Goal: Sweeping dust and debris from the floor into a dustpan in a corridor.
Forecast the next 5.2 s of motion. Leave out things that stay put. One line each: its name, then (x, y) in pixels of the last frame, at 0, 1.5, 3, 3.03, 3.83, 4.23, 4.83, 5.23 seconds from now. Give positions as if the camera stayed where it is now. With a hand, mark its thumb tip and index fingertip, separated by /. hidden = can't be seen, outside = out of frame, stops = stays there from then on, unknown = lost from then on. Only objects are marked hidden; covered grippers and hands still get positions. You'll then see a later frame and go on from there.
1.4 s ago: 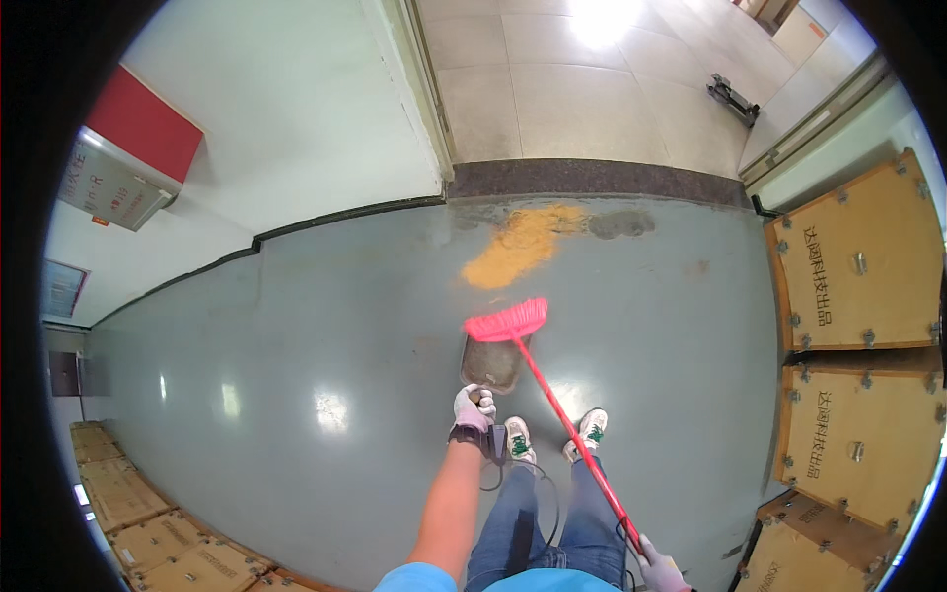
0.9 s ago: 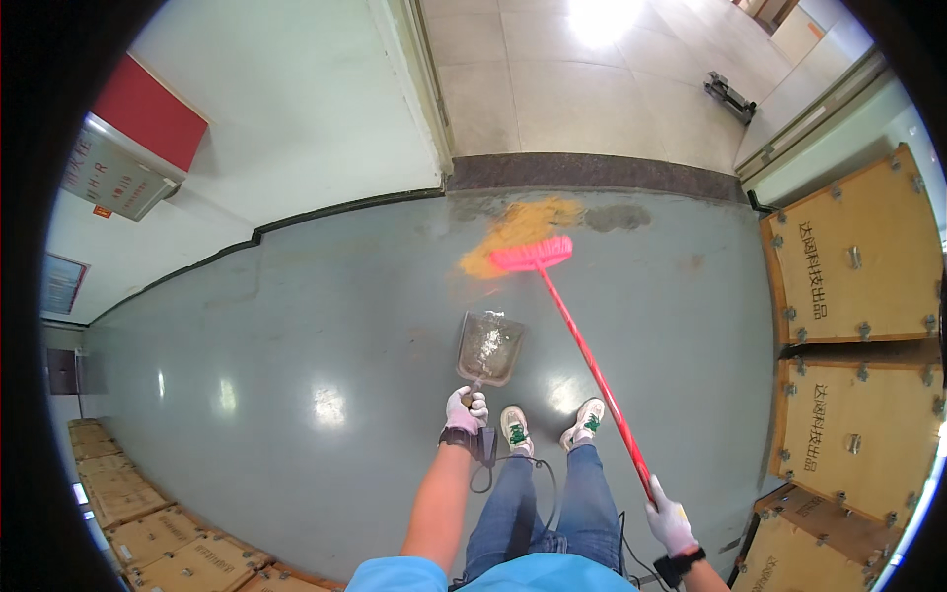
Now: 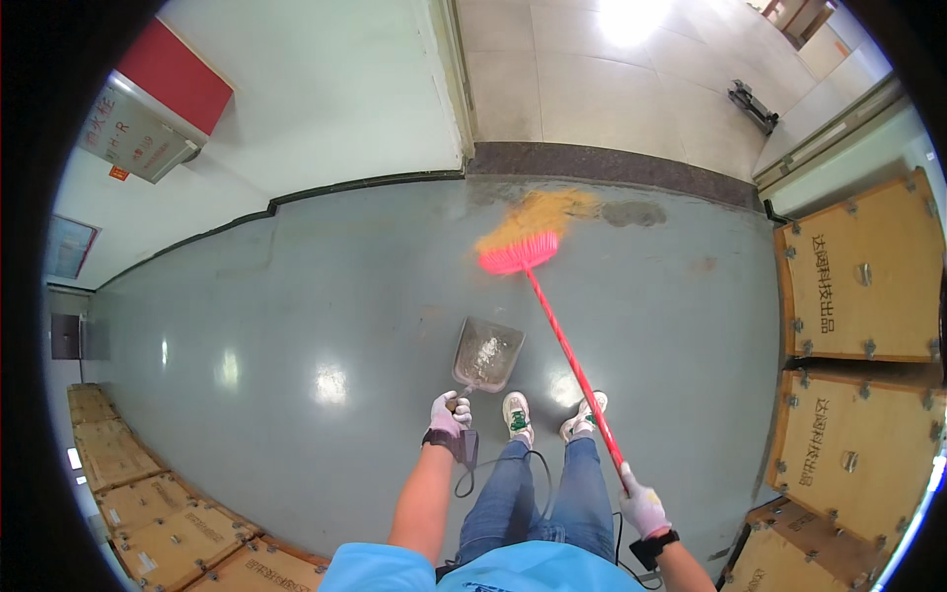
red broom with pink bristles: (564, 345) (564, 406) (573, 458) (558, 460) (493, 459) (417, 492) (435, 411) (414, 485)
gray long-handled dustpan: (487, 355) (455, 375) (439, 393) (437, 390) (407, 392) (396, 395) (375, 386) (373, 392)
left hand: (452, 389)/(456, 395) (431, 423)/(435, 428) (389, 398)/(388, 407) (390, 396)/(390, 404) (369, 400)/(368, 406) (370, 401)/(371, 407) (343, 410)/(345, 415) (341, 411)/(344, 416)
right hand: (625, 493)/(627, 468) (650, 565)/(653, 540) (508, 541)/(532, 529) (490, 552)/(513, 541) (446, 581)/(468, 568) outside (449, 543)/(457, 519) outside

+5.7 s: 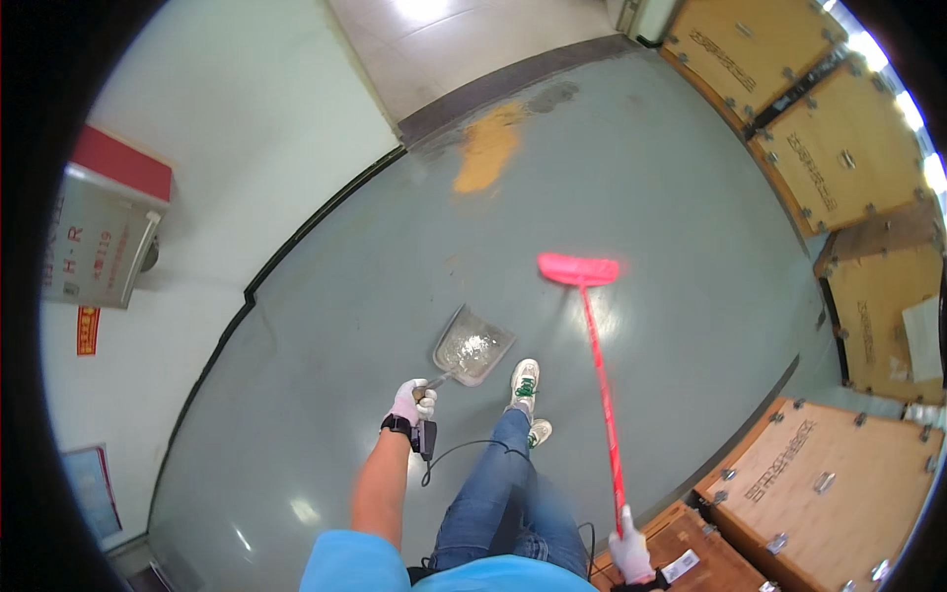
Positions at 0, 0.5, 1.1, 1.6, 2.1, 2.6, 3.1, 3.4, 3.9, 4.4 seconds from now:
red broom with pink bristles: (604, 382) (546, 421) (484, 439) (518, 468) (623, 483) (716, 418) (768, 360) (795, 278) (807, 177) (833, 288)
gray long-handled dustpan: (471, 346) (482, 344) (444, 354) (456, 327) (501, 278) (539, 276) (643, 242) (680, 220) (711, 187) (728, 188)
left hand: (422, 376)/(426, 383) (426, 381)/(428, 392) (393, 374)/(389, 382) (388, 375)/(380, 386) (445, 313)/(435, 326) (539, 268)/(531, 279) (665, 211)/(657, 217) (718, 187)/(716, 192) (755, 167)/(760, 173) (768, 158)/(772, 162)
right hand: (614, 531)/(629, 504) outside/(584, 585) (491, 590)/(502, 569) outside outside/(556, 583) (630, 533)/(645, 526) (723, 464)/(716, 474) (793, 380)/(790, 393) (824, 228)/(821, 237) (864, 359)/(860, 365)

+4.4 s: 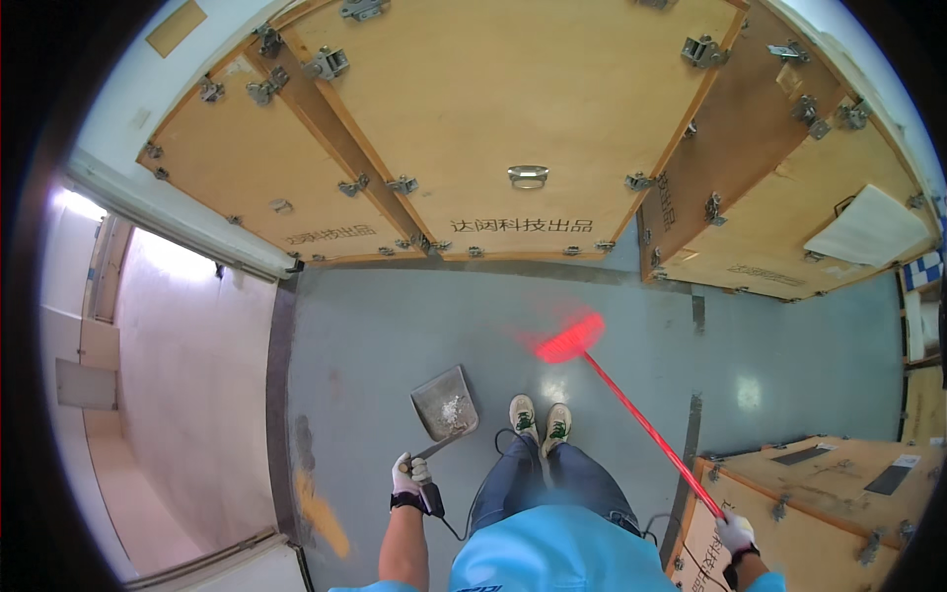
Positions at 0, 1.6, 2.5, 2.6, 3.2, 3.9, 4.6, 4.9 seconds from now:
red broom with pink bristles: (639, 419) (708, 263) (704, 298) (698, 283) (681, 332) (682, 295) (675, 256) (661, 306)
gray long-handled dustpan: (445, 406) (466, 356) stops
left hand: (406, 448)/(409, 461) (414, 407)/(431, 408) (452, 421)/(458, 421) (450, 421)/(455, 420) (424, 425)/(433, 424) (403, 414)/(407, 416) (416, 399)/(421, 400) (414, 412)/(418, 415)
right hand: (719, 516)/(722, 513) (736, 382)/(723, 399) (753, 418)/(743, 436) (747, 404)/(736, 422) (713, 447)/(704, 463) (715, 386)/(700, 401) (691, 350)/(684, 365) (676, 409)/(669, 423)

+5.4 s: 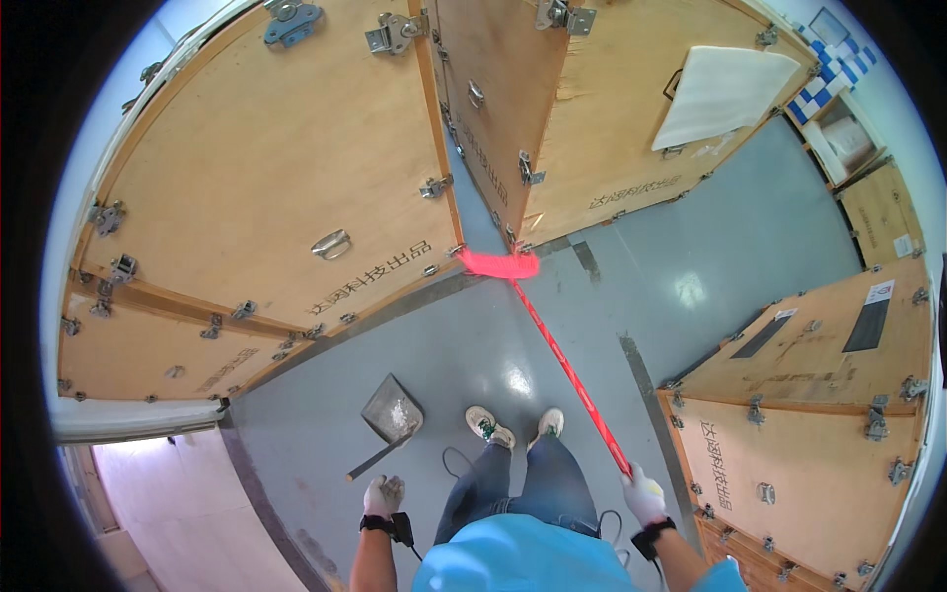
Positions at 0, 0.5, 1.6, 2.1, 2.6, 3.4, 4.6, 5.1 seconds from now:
red broom with pink bristles: (559, 355) (572, 424) (684, 375) (720, 321) (593, 441) (523, 430) (456, 518) (482, 489)
gray long-handled dustpan: (392, 410) (392, 410) (392, 410) (392, 410) (392, 410) (398, 410) (432, 415) (433, 417)
left hand: (380, 474)/(386, 474) (392, 493)/(396, 492) (395, 485)/(401, 477) (378, 557)/(376, 551) (320, 486)/(331, 492) (368, 454)/(369, 452) (398, 445)/(397, 441) (382, 459)/(383, 455)
right hand: (625, 476)/(633, 461) (640, 537)/(641, 517) (658, 491)/(673, 476) (688, 384)/(699, 376) (572, 571)/(587, 553) (529, 548)/(541, 528) outside outside/(490, 586)

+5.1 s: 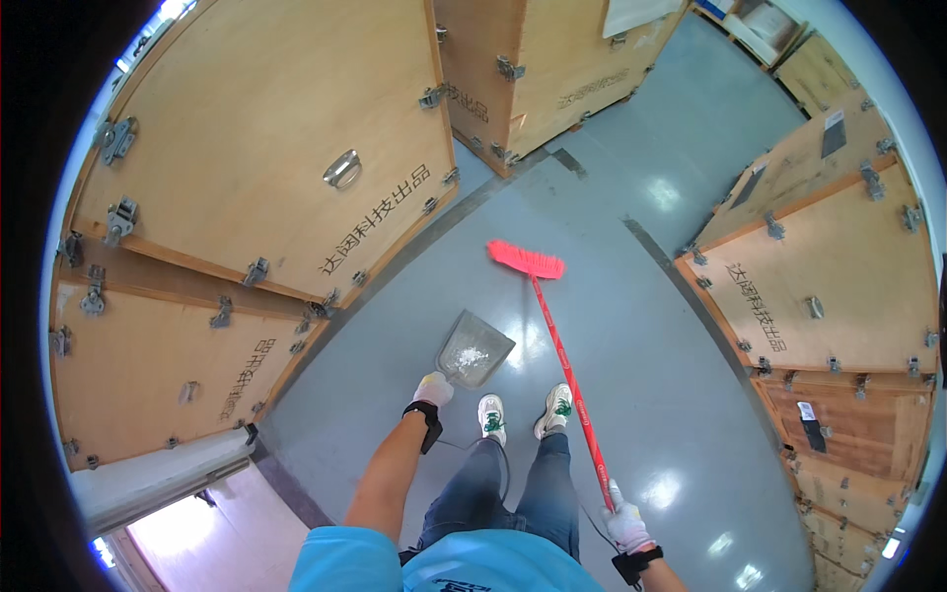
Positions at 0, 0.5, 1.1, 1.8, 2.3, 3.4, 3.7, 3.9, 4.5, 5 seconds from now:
red broom with pink bristles: (567, 369) (534, 426) (515, 433) (541, 353) (547, 393) hidden hidden (259, 590) outside outside
gray long-handled dustpan: (475, 351) (472, 358) (458, 369) (422, 378) (380, 507) outside outside outside outside outside
left hand: (448, 384)/(446, 383) (443, 384)/(439, 385) (439, 392)/(437, 393) (439, 453)/(436, 448) (420, 560)/(425, 563) outside outside outside outside outside
right hand: (605, 506)/(616, 479) outside/(629, 564) (611, 573)/(609, 551) (634, 485)/(636, 455) (619, 478)/(629, 472) (329, 535)/(339, 535) (287, 546)/(293, 543) outside/(260, 587) outside outside

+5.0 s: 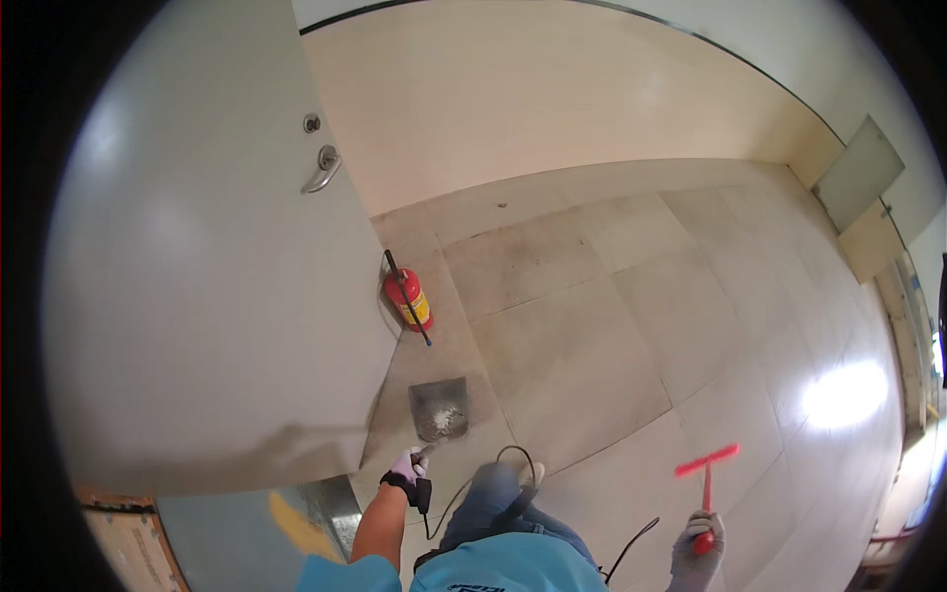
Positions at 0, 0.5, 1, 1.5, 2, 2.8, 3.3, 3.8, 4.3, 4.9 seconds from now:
red broom with pink bristles: (707, 493) (639, 265) (491, 208) (456, 182) (468, 177) (344, 215) (331, 215) (334, 214) (311, 238) (325, 212)
gray long-handled dustpan: (440, 410) (445, 351) (432, 300) (441, 235) (447, 224) (400, 231) stops
left hand: (417, 444)/(420, 450) (430, 419)/(434, 423) (451, 402)/(455, 406) (508, 349)/(517, 348) (508, 311)/(511, 308) (563, 328)/(567, 340) (279, 105)/(288, 63) (270, 103)/(274, 69) (279, 99)/(287, 70) (282, 100)/(288, 75)
right hand: (718, 515)/(711, 509) (685, 386)/(684, 396) (604, 221)/(600, 218) (544, 160)/(533, 160) (576, 113)/(567, 117) (398, 151)/(391, 161) (374, 152)/(366, 163) (369, 149)/(363, 161) (341, 181)/(339, 193) (366, 139)/(363, 150)

